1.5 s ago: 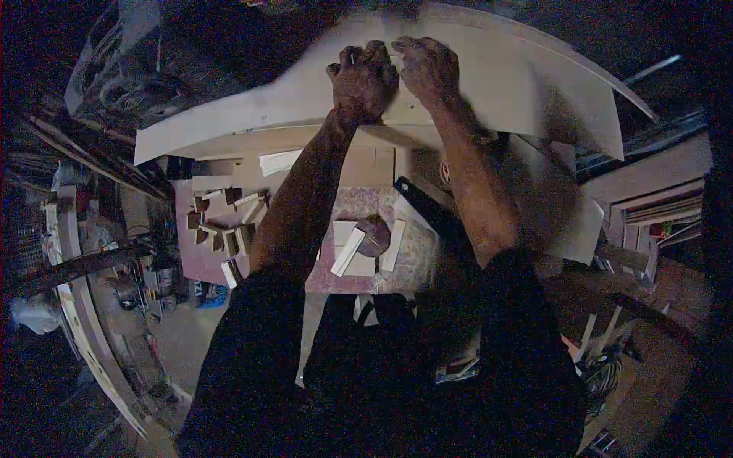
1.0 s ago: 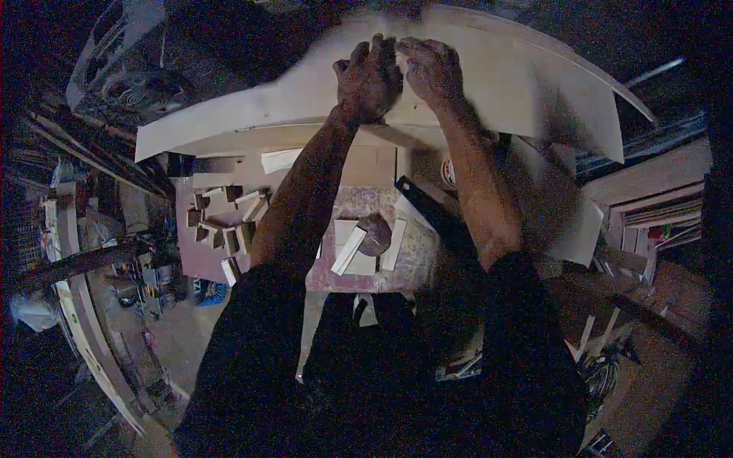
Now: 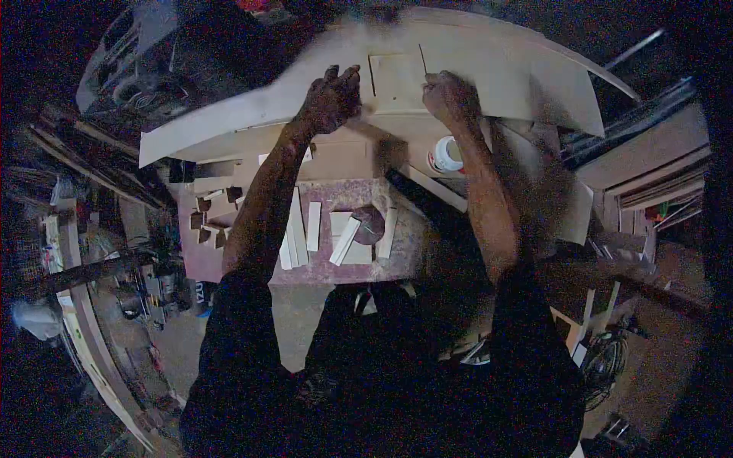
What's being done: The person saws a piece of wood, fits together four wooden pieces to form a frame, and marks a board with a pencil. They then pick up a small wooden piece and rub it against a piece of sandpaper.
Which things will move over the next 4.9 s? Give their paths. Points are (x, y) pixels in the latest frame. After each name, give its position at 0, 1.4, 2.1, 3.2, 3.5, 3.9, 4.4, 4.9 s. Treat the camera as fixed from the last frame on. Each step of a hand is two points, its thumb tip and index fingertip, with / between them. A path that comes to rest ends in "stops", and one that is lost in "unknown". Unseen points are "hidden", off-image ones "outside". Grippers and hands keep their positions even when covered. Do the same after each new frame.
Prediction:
flat pale wooden strip: (387, 232) (387, 232) (387, 232) (387, 232) (387, 232) (387, 232) (387, 232) (366, 222)
left hand: (358, 104)/(355, 80) (329, 229)/(334, 226) (280, 311)/(284, 311) (359, 273)/(354, 264) (350, 263)/(341, 257) (342, 276)/(336, 271) (333, 286)/(330, 278) (333, 251)/(340, 245)
right hand: (429, 89)/(430, 83) (410, 195)/(409, 196) (305, 306)/(304, 305) (412, 251)/(414, 254) (412, 249)/(414, 250) (405, 249)/(408, 249) (405, 249)/(409, 246) (384, 251)/(382, 243)

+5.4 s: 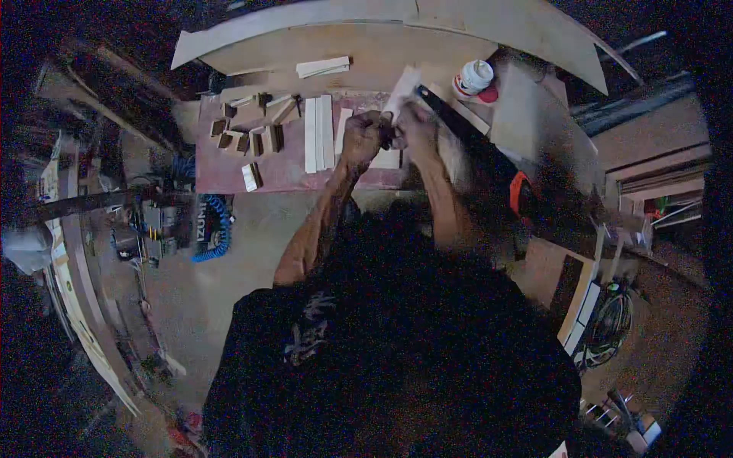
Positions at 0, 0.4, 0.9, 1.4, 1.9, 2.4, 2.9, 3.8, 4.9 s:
flat pale wooden strip: (400, 95) (403, 115) (387, 123) (353, 153) (329, 176) (331, 168) (353, 145) (369, 117) (384, 123)
reddish-brown sandpaper piece: (396, 132) (396, 132) (396, 132) (393, 134) (392, 133) (393, 130) (396, 125) (411, 104) (426, 105)
left hand: (389, 115)/(390, 130) (390, 130)/(396, 139) (379, 133)/(383, 138) (351, 160)/(356, 166) (333, 193)/(331, 194) (326, 178)/(332, 186) (351, 144)/(356, 145) (356, 119)/(366, 120) (382, 129)/(380, 126)
right hand: (407, 102)/(402, 109) (433, 88)/(426, 85) (413, 104)/(411, 98) (398, 140)/(401, 114) (377, 120)/(372, 105) (397, 132)/(392, 112) (401, 133)/(394, 116) (410, 122)/(394, 98) (417, 102)/(423, 102)

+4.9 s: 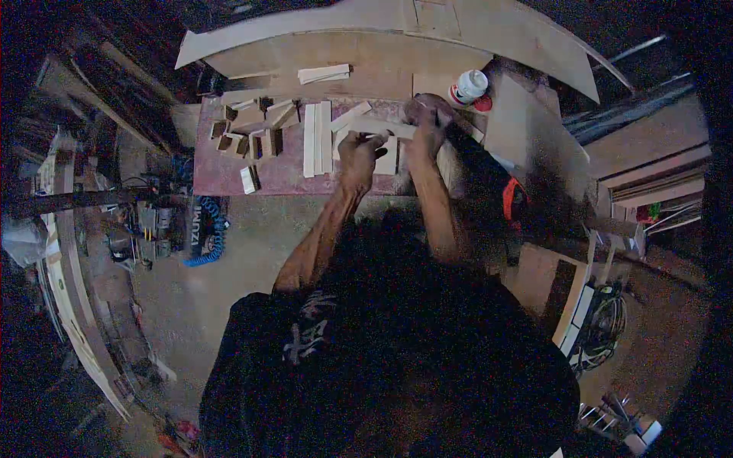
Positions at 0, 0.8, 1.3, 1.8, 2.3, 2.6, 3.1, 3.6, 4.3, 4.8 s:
flat pale wooden strip: (383, 128) (381, 131) (380, 141) (383, 118) (381, 137) (380, 132) (371, 110) (355, 96) (366, 94) (357, 87)
reddish-brown sandpaper piece: (424, 111) (406, 117) (378, 133) (407, 124) (393, 123) (395, 113) (372, 116) (421, 140) (396, 122) (400, 120)
left hand: (382, 133)/(380, 130) (376, 134)/(384, 132) (379, 133)/(386, 137) (377, 121)/(381, 115) (375, 127)/(382, 127) (376, 127)/(377, 127) (380, 129)/(366, 109) (355, 99)/(352, 93) (359, 97)/(352, 86) (353, 88)/(358, 98)
right hand: (415, 108)/(420, 109) (405, 121)/(399, 102) (403, 132)/(388, 113) (415, 134)/(398, 109) (392, 141)/(381, 119) (388, 136)/(379, 118) (379, 144)/(374, 121) (410, 148)/(405, 130) (394, 125)/(391, 118) (406, 126)/(405, 118)

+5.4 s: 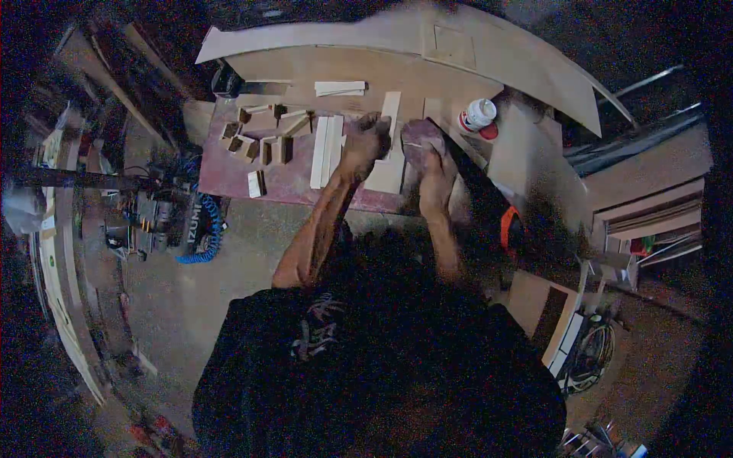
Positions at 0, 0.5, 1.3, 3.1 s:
flat pale wooden strip: (389, 116) (388, 117) (404, 109) (405, 143)
reddish-brown sandpaper piece: (423, 141) (407, 138) (423, 119) (423, 123)
left hand: (390, 127)/(385, 134) (384, 114)/(388, 114) (400, 107)/(403, 114) (400, 136)/(407, 140)
right hand: (427, 148)/(428, 136) (398, 144)/(396, 127) (414, 119)/(411, 107) (420, 134)/(408, 125)

